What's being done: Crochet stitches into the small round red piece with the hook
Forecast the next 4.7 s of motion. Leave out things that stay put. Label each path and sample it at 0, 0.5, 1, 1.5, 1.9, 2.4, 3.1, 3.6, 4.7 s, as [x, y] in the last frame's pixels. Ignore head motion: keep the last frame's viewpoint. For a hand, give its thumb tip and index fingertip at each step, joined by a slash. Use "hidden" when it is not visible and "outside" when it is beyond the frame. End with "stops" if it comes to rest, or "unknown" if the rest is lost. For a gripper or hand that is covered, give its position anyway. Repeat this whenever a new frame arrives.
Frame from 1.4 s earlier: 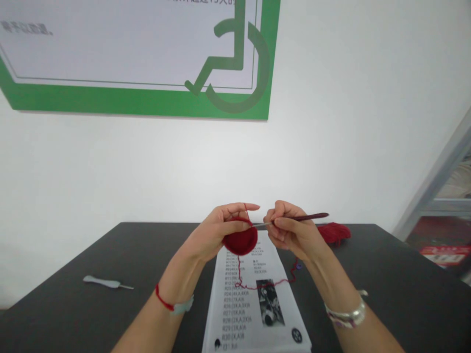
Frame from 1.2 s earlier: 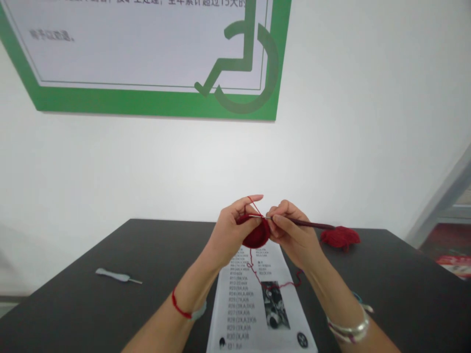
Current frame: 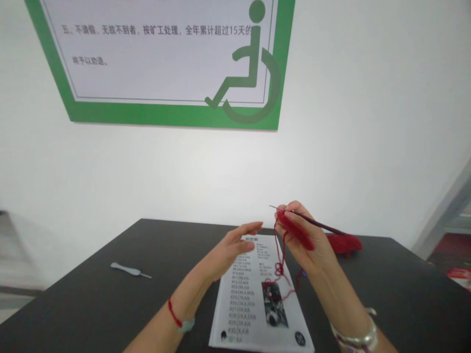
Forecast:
small round red crochet piece: [296, 228] [329, 207] [366, 211] [298, 209] [324, 171] [338, 176] [304, 186] [309, 173] [334, 223]
crochet hook with dark red handle: [309, 221] [341, 208] [383, 205] [325, 204] [357, 171] [368, 179] [328, 188] [335, 177] [348, 213]
red yarn strand: [280, 260] [250, 250] [211, 244] [301, 258] [289, 288] [263, 263] [288, 289] [289, 302] [267, 260]
left hand: [256, 240]/[262, 226] [253, 254]/[253, 249] [211, 238]/[213, 230] [306, 263]/[305, 249] [294, 289]/[293, 303] [257, 266]/[266, 272] [280, 291]/[282, 282] [296, 313]/[294, 307] [271, 266]/[271, 266]
right hand: [284, 215]/[289, 213] [314, 200]/[320, 199] [341, 203]/[346, 201] [287, 201]/[297, 201] [309, 163]/[324, 163] [325, 172]/[338, 168] [295, 181]/[306, 178] [297, 171]/[310, 168] [316, 210]/[318, 207]

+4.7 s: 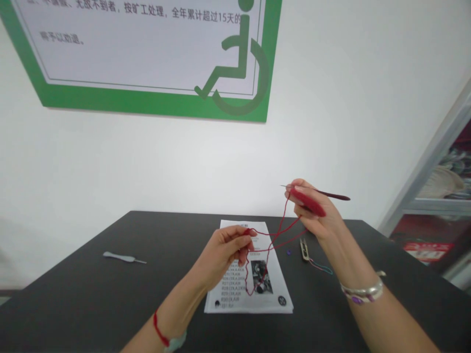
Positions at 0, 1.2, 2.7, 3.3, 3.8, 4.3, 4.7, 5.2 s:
small round red crochet piece: [308, 201] [264, 252] [261, 255] [262, 251] stops
crochet hook with dark red handle: [318, 192] [289, 255] [292, 258] [286, 264] [280, 266] [286, 260] [280, 261] [285, 266]
right hand: [294, 191]/[296, 188] [262, 236]/[253, 239] [262, 232]/[258, 240] [262, 233]/[255, 237] [262, 233]/[253, 237] [262, 231]/[253, 233] [260, 232]/[250, 233] [264, 233]/[256, 237]

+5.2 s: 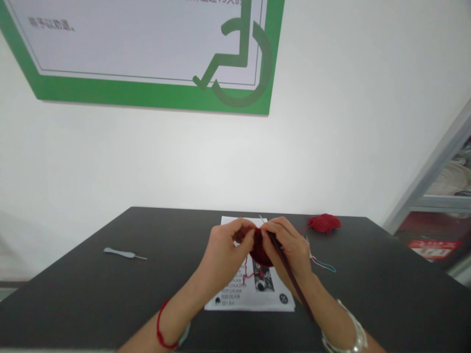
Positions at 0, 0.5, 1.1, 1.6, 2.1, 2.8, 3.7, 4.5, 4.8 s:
small round red crochet piece: [262, 248] [262, 250] [260, 250] [259, 254] [268, 275] [273, 263] hidden [277, 266] [277, 268]
crochet hook with dark red handle: [287, 268] [285, 267] [282, 276] [280, 268] [283, 275] [286, 288] hidden [283, 285] [284, 287]
red yarn strand: [256, 229] [257, 230] [257, 233] [252, 235] [248, 255] [253, 256] [254, 253] [231, 270] [227, 260]
left hand: [253, 232]/[259, 238] [251, 234]/[256, 241] [254, 235]/[256, 241] [251, 238]/[252, 246] [246, 246]/[245, 252] [252, 254]/[251, 260] [255, 246]/[252, 250] [212, 244]/[199, 269] [209, 253]/[211, 241]
right hand: [265, 232]/[256, 236] [264, 232]/[256, 236] [264, 236]/[257, 238] [262, 239]/[253, 239] [265, 259]/[262, 264] [265, 253]/[261, 254] [257, 255]/[261, 255] [279, 249]/[285, 259] [283, 276]/[287, 281]

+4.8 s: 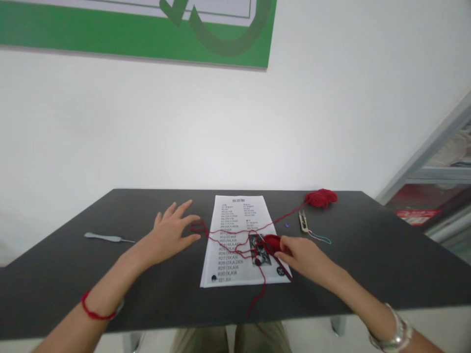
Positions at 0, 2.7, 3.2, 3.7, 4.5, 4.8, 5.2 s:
small round red crochet piece: [273, 244] [455, 244] [371, 230] [299, 263] [275, 330] outside [268, 351]
crochet hook with dark red handle: [280, 262] [469, 226] [398, 216] [339, 243] [295, 288] [278, 345] [299, 312]
red yarn strand: [221, 238] [153, 217] [136, 301] [160, 271] [220, 264] [212, 280] [244, 271]
right hand: [279, 252]/[282, 256] [424, 224]/[428, 218] [372, 206]/[362, 209] [300, 226]/[294, 227] [272, 285]/[264, 291] outside [275, 297]/[269, 303]

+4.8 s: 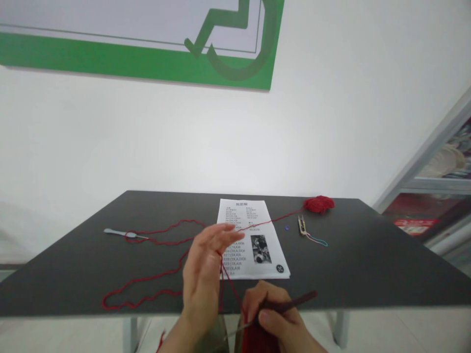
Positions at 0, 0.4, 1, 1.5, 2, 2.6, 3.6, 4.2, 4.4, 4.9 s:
small round red crochet piece: [258, 338] [269, 314] [254, 280] [251, 278] [244, 268] [243, 271] [244, 270] [245, 278] [246, 272] [244, 268]
crochet hook with dark red handle: [276, 313] [293, 288] [286, 271] [282, 257] [285, 255] [293, 255] [294, 289] [274, 305] [291, 296] [295, 310]
red yarn strand: [222, 265] [248, 261] [236, 236] [236, 234] [233, 234] [230, 234] [229, 235] [234, 240] [231, 239] [235, 240]
left hand: [209, 250]/[223, 233] [251, 284]/[257, 252] [258, 253]/[245, 223] [256, 251]/[242, 221] [252, 248]/[238, 223] [250, 252]/[235, 221] [248, 252]/[233, 222] [253, 255]/[237, 225] [248, 253]/[228, 220] [243, 257]/[246, 225]
right hand: [261, 313]/[250, 319] [274, 274]/[269, 281] [265, 257]/[265, 261] [267, 251]/[267, 253] [266, 248]/[264, 249] [268, 252]/[276, 256] [262, 264]/[265, 274] [256, 274]/[249, 281] [262, 271]/[262, 277] [266, 280]/[263, 293]

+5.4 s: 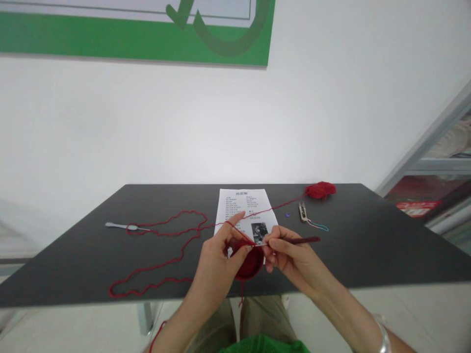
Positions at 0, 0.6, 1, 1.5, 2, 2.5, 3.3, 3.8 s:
small round red crochet piece: [248, 261] [246, 271] [241, 269] [237, 276] [237, 270] [243, 271] [244, 264] [244, 281]
crochet hook with dark red handle: [287, 242] [281, 292] [303, 261] [311, 263] [301, 244] [289, 245] [298, 287] [283, 289]
red yarn strand: [235, 228] [242, 234] [239, 232] [243, 236] [244, 236] [238, 236] [234, 235] [242, 241]
left hand: [247, 245]/[245, 214] [258, 249]/[250, 223] [256, 250]/[248, 221] [255, 263]/[255, 231] [253, 261]/[258, 233] [254, 254]/[249, 229] [248, 250]/[245, 234] [256, 259]/[252, 234]
right hand: [269, 241]/[274, 246] [259, 262]/[258, 265] [272, 255]/[277, 256] [278, 265]/[285, 267] [279, 254]/[283, 252] [271, 242]/[275, 247] [264, 261]/[267, 273] [257, 269]/[251, 278]

